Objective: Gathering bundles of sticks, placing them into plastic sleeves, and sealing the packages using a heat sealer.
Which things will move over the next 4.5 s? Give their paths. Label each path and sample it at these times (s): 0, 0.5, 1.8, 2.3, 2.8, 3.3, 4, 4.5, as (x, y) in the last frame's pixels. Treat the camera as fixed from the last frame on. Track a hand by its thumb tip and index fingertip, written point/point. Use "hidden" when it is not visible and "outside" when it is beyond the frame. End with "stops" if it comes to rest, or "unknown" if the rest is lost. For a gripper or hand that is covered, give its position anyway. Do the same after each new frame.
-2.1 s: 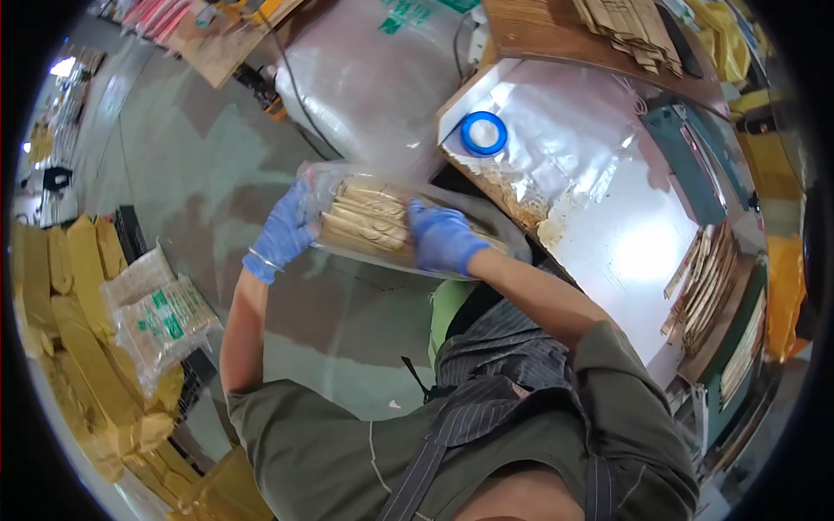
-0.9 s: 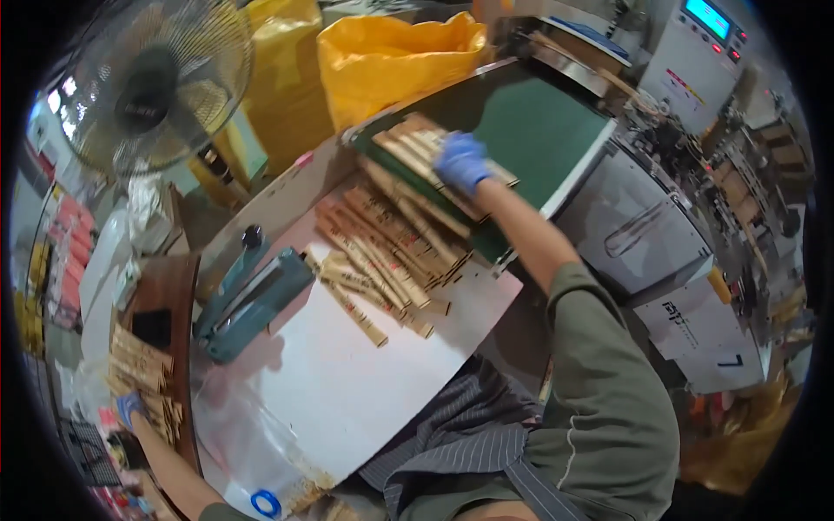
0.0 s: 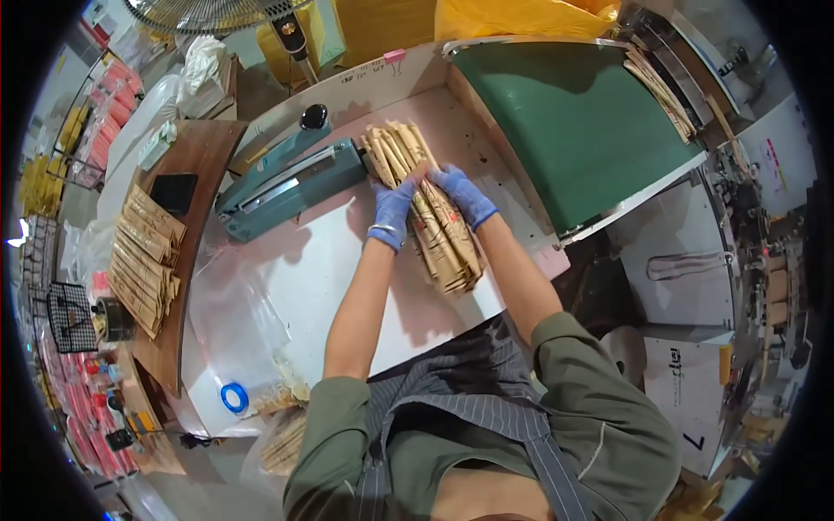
bundle of paper-wrapped sticks: (425, 208) (387, 251) (391, 387) (398, 383) (411, 380) (308, 267) (292, 285) (387, 264)
clear plastic sleeve: hidden hidden (268, 309) (246, 310) (344, 314) (334, 306) (288, 266) (380, 246)
left hand: (418, 173)/(389, 163) (326, 252)/(375, 198) (301, 322)/(301, 329) (274, 350)/(259, 335) (369, 369)/(368, 358) (274, 281)/(270, 261) (240, 260)/(233, 257) (382, 226)/(368, 201)
right hand: (424, 169)/(429, 168) (412, 318)/(408, 187) (319, 338)/(328, 344) (338, 323)/(343, 332) (391, 345)/(390, 297) (376, 280)/(367, 267) (314, 202)/(311, 192) (323, 112)/(324, 98)

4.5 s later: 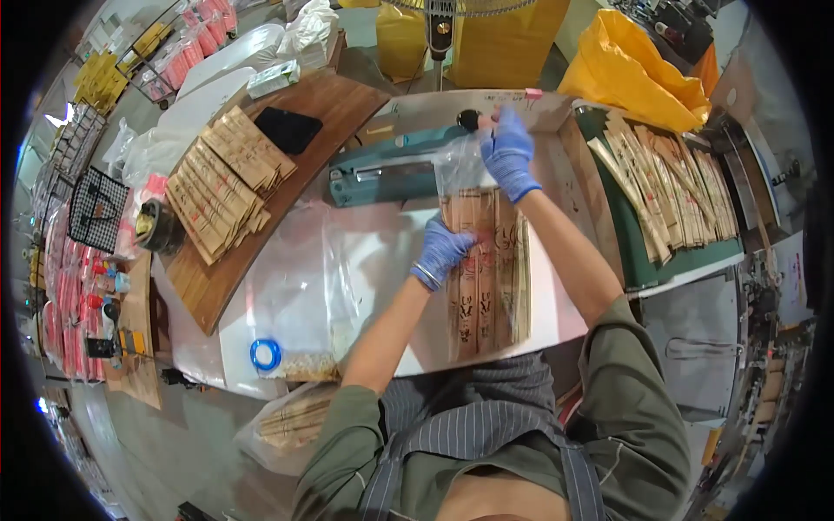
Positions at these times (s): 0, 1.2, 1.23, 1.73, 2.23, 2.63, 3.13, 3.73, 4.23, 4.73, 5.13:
bundle of paper-wrapped sticks: (485, 271) (420, 269) (415, 270) (410, 279) (426, 270) (412, 275) stops
clear plastic sleeve: (482, 254) (418, 264) (414, 266) (409, 275) (427, 267) (412, 271) stops
bundle of paper-wrapped sticks: (665, 189) (665, 189) (665, 189) (665, 189) (665, 189) (630, 195) (586, 195) (515, 235) (566, 237) (512, 361) (465, 381)
clear plastic sleeve: hidden (300, 286) (302, 283) (311, 281) (372, 259) (372, 259) (372, 259) (372, 259) (372, 259) (372, 259) (372, 267)
left hand: (489, 236)/(479, 212) (294, 298)/(293, 301) (302, 300)/(299, 304) (305, 282)/(302, 276) (459, 275)/(454, 254) (518, 218)/(491, 193) (535, 191)/(499, 183) (513, 206)/(497, 193) (547, 306)/(501, 162) (486, 318)/(493, 295) (375, 303)/(373, 277)
right hand: (474, 119)/(479, 107) (430, 224)/(439, 200) (424, 244)/(432, 220) (368, 271)/(372, 269) (541, 221)/(558, 199) (708, 199)/(711, 207) (619, 176)/(624, 174) (530, 206)/(513, 208) (558, 296)/(582, 177) (502, 305)/(471, 294) (413, 309)/(405, 308)

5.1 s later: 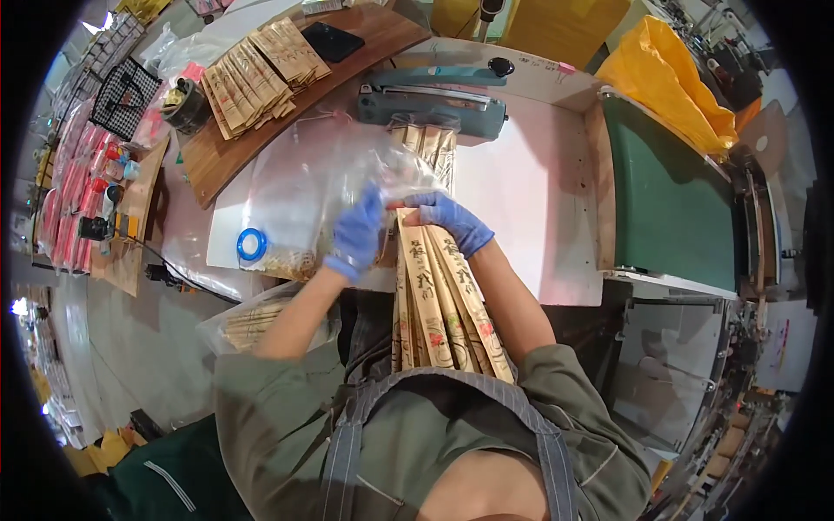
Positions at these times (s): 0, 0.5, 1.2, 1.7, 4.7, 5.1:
large clear plastic bag: (248, 326) (248, 326) (248, 326) (248, 326) (266, 330) (271, 326)
bundle of paper-wrapped sticks: (440, 300) (481, 307) (543, 133) (557, 217) (256, 330) hidden
clear plastic sleeve: (380, 169) (490, 249) (538, 130) (557, 203) (255, 330) hidden
left hand: (373, 212)/(379, 186) (448, 324)/(488, 312) (483, 71)/(498, 69) (514, 155)/(505, 139) (226, 333)/(227, 324) (227, 337)/(228, 322)
right hand: (409, 219)/(402, 218) (502, 331)/(491, 314) (610, 153)/(605, 145) (644, 201)/(650, 188) (276, 342)/(264, 311) (264, 336)/(253, 321)

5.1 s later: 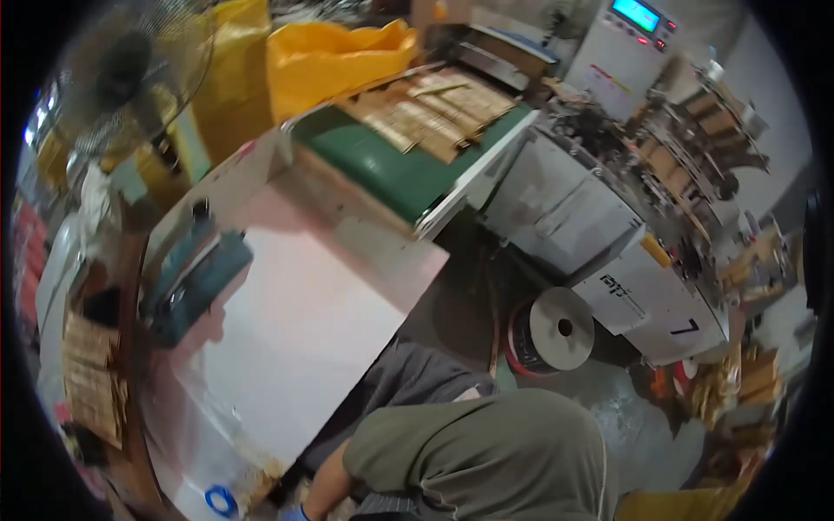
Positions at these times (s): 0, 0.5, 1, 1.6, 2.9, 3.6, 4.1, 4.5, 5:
bundle of paper-wrapped sticks: (430, 111) (430, 111) (430, 111) (408, 123) (412, 114) (305, 245) (247, 247) (219, 280) (301, 441)
left hand: outside outside (322, 471)/(311, 469) (310, 236)/(293, 221) (333, 199)/(319, 200) (297, 242)/(280, 247) (249, 309)/(234, 277) (311, 324)/(243, 268) (261, 454)/(255, 456)
right hand: outside outside (368, 197)/(359, 185) (405, 92)/(415, 91) (441, 120)/(441, 117) (302, 228)/(294, 246) (328, 326)/(275, 217) (298, 334)/(247, 264) (287, 369)/(285, 379)

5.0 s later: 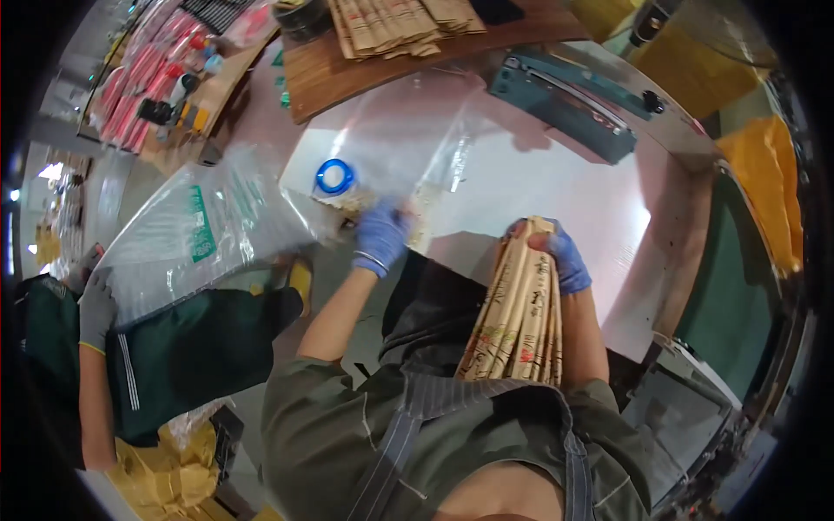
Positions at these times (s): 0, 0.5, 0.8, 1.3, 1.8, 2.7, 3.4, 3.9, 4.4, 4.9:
bundle of paper-wrapped sticks: (521, 310) (504, 306) (503, 305) (493, 301) (491, 299) (522, 316) (636, 230) (606, 221) (542, 180) (534, 181)
clear plastic sleeve: (404, 143) (404, 143) (415, 139) (440, 148) (426, 138) (553, 256) (647, 217) (613, 201) (545, 173) (535, 176)
left hand: (411, 211)/(403, 203) (400, 150)/(394, 146) (425, 159)/(422, 159) (482, 208)/(476, 209) (449, 210)/(453, 188) (491, 321)/(498, 327) (579, 111)/(592, 114) (617, 216)/(616, 183) (549, 146)/(544, 144) (427, 206)/(411, 184)
right hand: (539, 240)/(521, 235) (517, 227)/(504, 231) (511, 230)/(500, 232) (490, 224)/(482, 224) (483, 222)/(479, 226) (542, 330)/(542, 306) (713, 222)/(727, 219) (654, 115)/(662, 113) (639, 122)/(635, 117) (646, 124)/(644, 118)

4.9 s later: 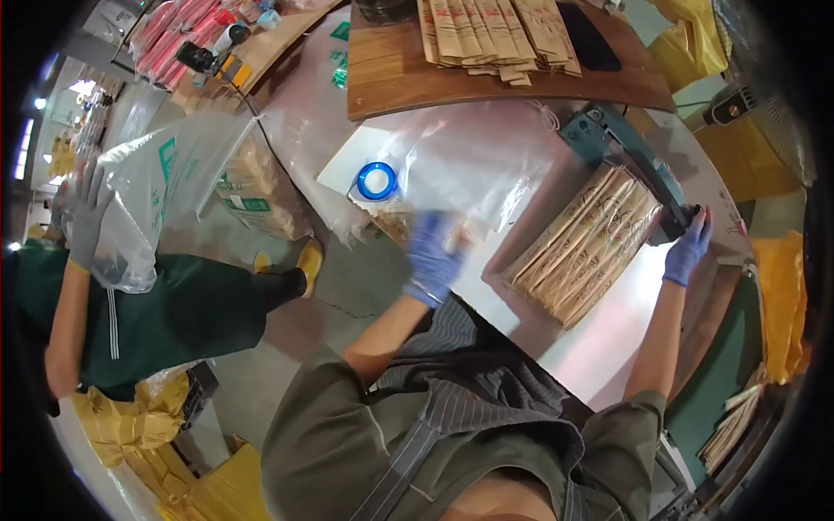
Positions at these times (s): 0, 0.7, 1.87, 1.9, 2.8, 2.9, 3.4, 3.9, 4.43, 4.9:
clear plastic sleeve: (476, 169) (484, 176) (530, 184) (539, 186) (504, 177) stops
large clear bag with green print: (156, 182) (156, 182) (156, 182) (156, 182) (275, 308) (303, 295) (362, 251) (348, 242) hidden hidden
bundle of paper-wrapped sticks: (732, 423) (732, 423) (732, 423) (732, 423) (732, 423) (732, 423) (732, 423) (732, 423) (732, 423) (695, 353)
left hand: (470, 238)/(460, 211) (483, 194)/(476, 184) (518, 183)/(523, 140) (524, 185)/(532, 144) (320, 372)/(308, 350) (294, 344)/(280, 332) (319, 253)/(316, 239) (319, 225)/(324, 217) (577, 290)/(585, 273) (654, 301)/(663, 274)
right hand: (701, 215)/(700, 206) (581, 270)/(588, 259) (570, 183)/(578, 171) (577, 171)/(585, 159) (312, 358)/(262, 331) (363, 329)/(336, 310) (538, 283)/(555, 265) (378, 282)/(380, 269) (715, 362)/(731, 357) (731, 414)/(728, 415)

